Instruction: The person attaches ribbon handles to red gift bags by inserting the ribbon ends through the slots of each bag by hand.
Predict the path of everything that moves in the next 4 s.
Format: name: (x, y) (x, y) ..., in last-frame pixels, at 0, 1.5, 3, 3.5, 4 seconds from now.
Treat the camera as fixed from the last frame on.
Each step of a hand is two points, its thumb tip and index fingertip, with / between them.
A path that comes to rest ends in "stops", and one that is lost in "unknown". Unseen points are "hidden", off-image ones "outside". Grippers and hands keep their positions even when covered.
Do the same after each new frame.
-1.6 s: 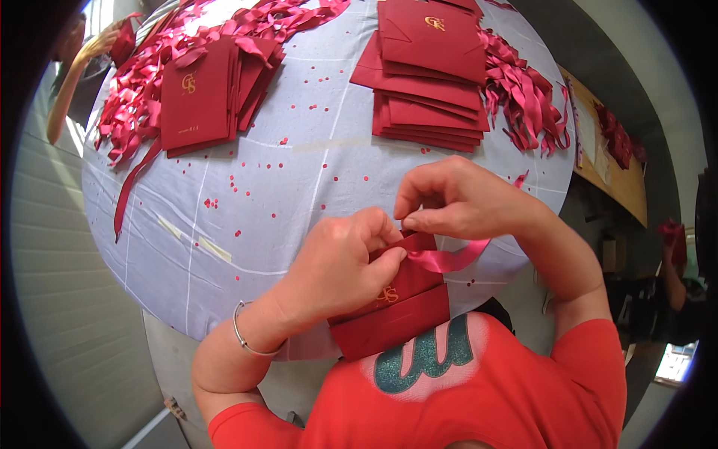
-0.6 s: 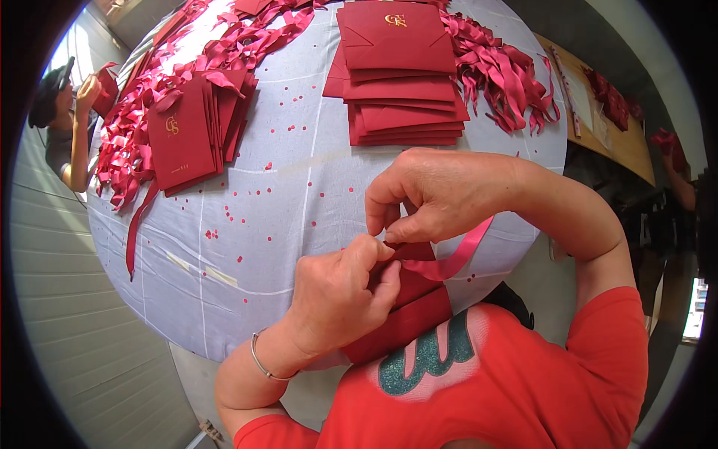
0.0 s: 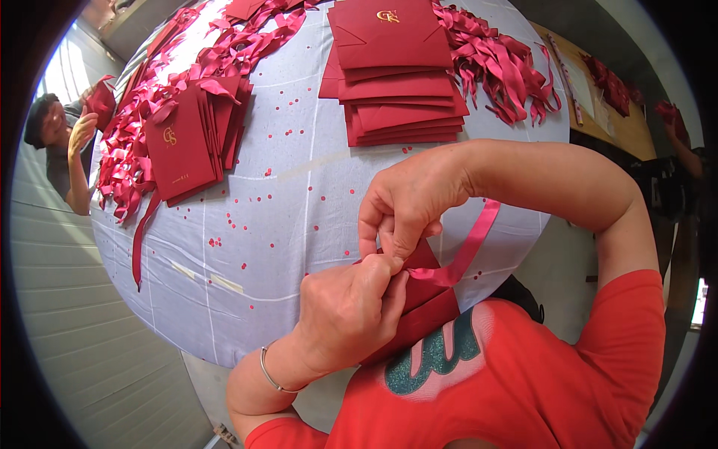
red gift bag with gold logo: (412, 305) (396, 291) (398, 295) stops
pink satin ribbon: (464, 256) (447, 227) (379, 218) (371, 224) (402, 219)
left hand: (400, 275)/(393, 271) (376, 238)/(368, 233) (346, 259)/(355, 245) (339, 269)/(359, 262) (331, 269)/(350, 270)
right hand: (398, 270)/(376, 261) (619, 210)/(540, 164) (404, 237)/(397, 229) (395, 276)/(374, 271) (387, 275)/(374, 271)

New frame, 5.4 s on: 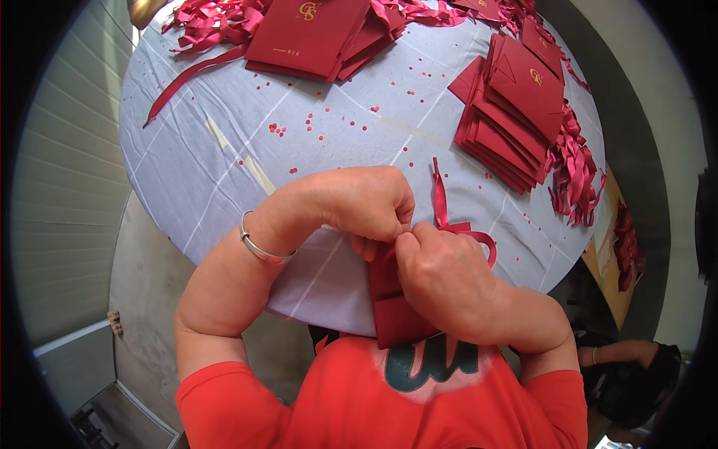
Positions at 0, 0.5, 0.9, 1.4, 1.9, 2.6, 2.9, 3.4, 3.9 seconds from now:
red gift bag with gold logo: (399, 299) (412, 300) (414, 304) (425, 288) (437, 292) (443, 293) (441, 295) (429, 288) (361, 266)
pink satin ribbon: (482, 238) (441, 194) (480, 239) (464, 261) (456, 293) (456, 305) (446, 286) (449, 260) (391, 261)
left hand: (391, 234)/(392, 241) (393, 237)/(394, 246) (389, 239)/(392, 246) (392, 252)/(395, 237) (403, 256)/(411, 243) (403, 268)/(406, 253) (401, 260)/(402, 248) (395, 240)/(400, 229) (384, 196)/(391, 200)
right hand: (413, 257)/(414, 254) (410, 249)/(410, 239) (403, 247)/(405, 234) (461, 242)/(445, 230) (431, 233)/(425, 226) (413, 258)/(397, 243) (408, 228)/(408, 210) (473, 219)/(469, 209) (448, 271)/(444, 261)

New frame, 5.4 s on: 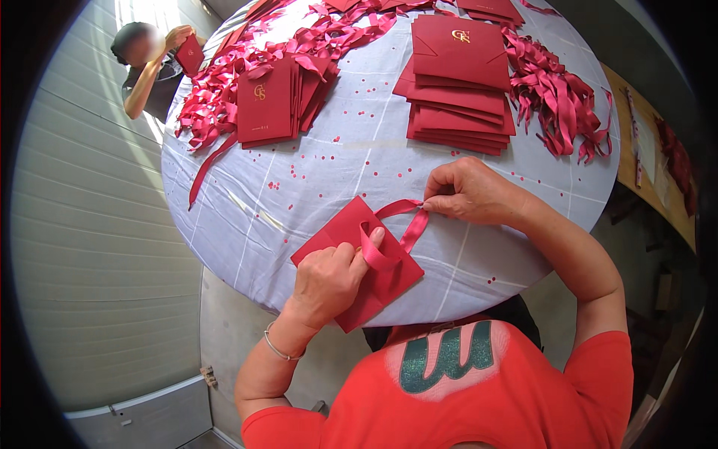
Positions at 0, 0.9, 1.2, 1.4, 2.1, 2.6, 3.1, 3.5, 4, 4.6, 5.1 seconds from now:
red gift bag with gold logo: (361, 267) (365, 268) (376, 253) (357, 267) (412, 269) (409, 268) (409, 263) (409, 270) (410, 270) (406, 270) (407, 276)
pink satin ribbon: (379, 258) (385, 238) (397, 245) (379, 312) (383, 184) (416, 171) (410, 172) (404, 177) (407, 180) (396, 177) (400, 181)
pink satin ribbon: hidden hidden hidden hidden hidden hidden (529, 176) (520, 184) (512, 180) (505, 182) (436, 229)
left hand: (353, 257)/(379, 232) (362, 262)/(366, 243) (412, 311)/(369, 245) (365, 307)/(345, 276) (380, 252)/(378, 214) (395, 237)/(392, 217) (403, 221)/(400, 204) (406, 234)/(404, 226) (409, 231)/(406, 228) (402, 226)/(400, 226) (405, 231)/(402, 226)
right hand: (428, 205)/(432, 200) (443, 177)/(449, 181) (413, 218)/(416, 221) (403, 290)/(398, 286) (548, 143)/(546, 141) (529, 129)/(523, 125) (467, 242)/(468, 234) (442, 229)/(441, 221) (437, 233)/(441, 230) (421, 227)/(427, 221) (421, 226)/(431, 217)

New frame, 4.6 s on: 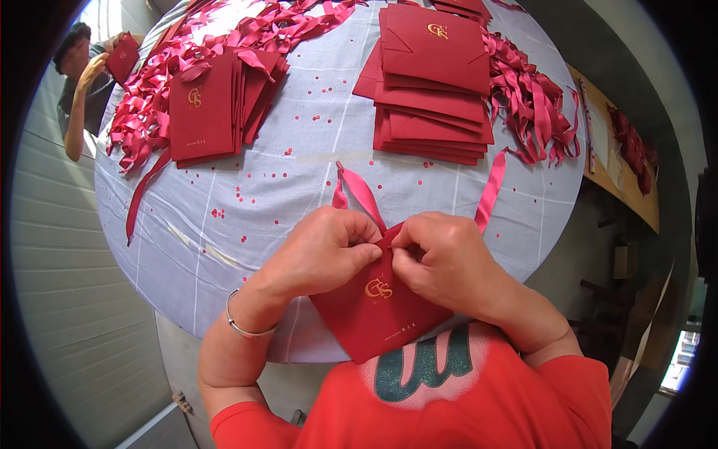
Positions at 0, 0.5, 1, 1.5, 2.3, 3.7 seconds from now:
red gift bag with gold logo: (384, 297) (386, 304) (396, 301) (399, 302) (392, 300) (392, 302)
pink satin ribbon: (361, 194) (368, 199) (374, 194) (344, 203) stops
pink satin ribbon: (489, 199) (417, 255) (455, 252) (451, 254) (424, 243) (433, 256)
left hand: (373, 249)/(370, 249) (377, 256)/(373, 249) (392, 261)/(383, 253) (388, 260)/(384, 252) (389, 256)/(381, 250) (393, 250)/(376, 247)
right hand: (397, 251)/(404, 245) (400, 253)/(410, 242) (401, 243)/(420, 238) (399, 250)/(412, 247) (361, 159)/(369, 157) (514, 266)/(495, 229)

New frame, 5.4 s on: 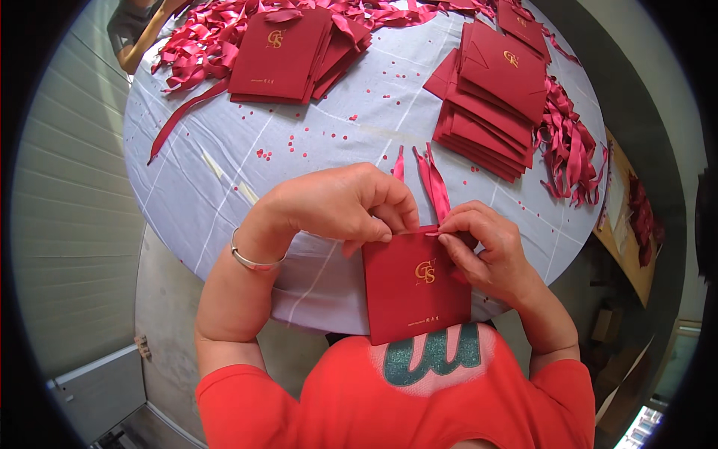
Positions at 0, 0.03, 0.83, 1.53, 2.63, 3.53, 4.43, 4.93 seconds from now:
red gift bag with gold logo: (418, 284) (419, 285) (413, 286) (406, 294) (422, 288) (434, 288) (427, 293) (423, 276)
pink satin ribbon: (398, 167) (399, 168) (398, 176) (399, 177) (401, 180) (397, 169) (389, 201) (426, 188)
pink satin ribbon: (441, 213) (441, 213) (437, 205) (438, 210) (434, 277) (438, 291) (415, 262) (416, 235)
left hand: (387, 240)/(407, 231) (390, 239)/(409, 231) (384, 239)/(386, 242) (382, 239)/(387, 241) (384, 256)/(386, 247) (385, 275)/(406, 265) (379, 269)/(386, 265) (375, 247)/(375, 239)
right hand: (444, 240)/(448, 232) (446, 240)/(450, 231) (418, 258)/(417, 246) (405, 254)/(411, 253) (425, 213)/(421, 206) (392, 254)/(374, 240) (391, 177)/(395, 166) (413, 143)/(420, 131)

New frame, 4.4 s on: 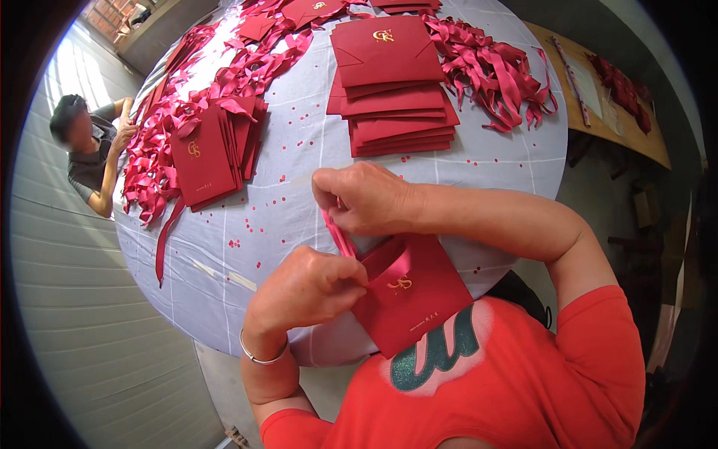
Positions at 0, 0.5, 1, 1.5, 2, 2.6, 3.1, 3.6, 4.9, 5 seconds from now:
red gift bag with gold logo: (409, 294) (398, 280) (384, 275) (393, 282) (390, 279) (278, 150) (203, 162) (209, 165) (201, 165) (202, 166)
pink satin ribbon: (335, 233) (362, 205) (349, 190) (359, 200) (358, 198) hidden hidden hidden hidden hidden
pink satin ribbon: (393, 269) (375, 249) (366, 237) (375, 243) (375, 240) (252, 99) (173, 142) (189, 141) (180, 140) (183, 140)
left hand: (356, 292)/(360, 287) (345, 276)/(341, 269) (338, 250)/(330, 241) (348, 254)/(343, 244) (346, 248)/(343, 239) (195, 181)/(195, 175) (196, 187)/(193, 194) (223, 185)/(190, 193) stops
right hand: (336, 209)/(331, 199) (336, 171)/(334, 159) (385, 182)/(388, 177) (340, 173)/(327, 171) (348, 187)/(351, 169) (286, 76)/(298, 72) (189, 84)/(205, 81) unknown

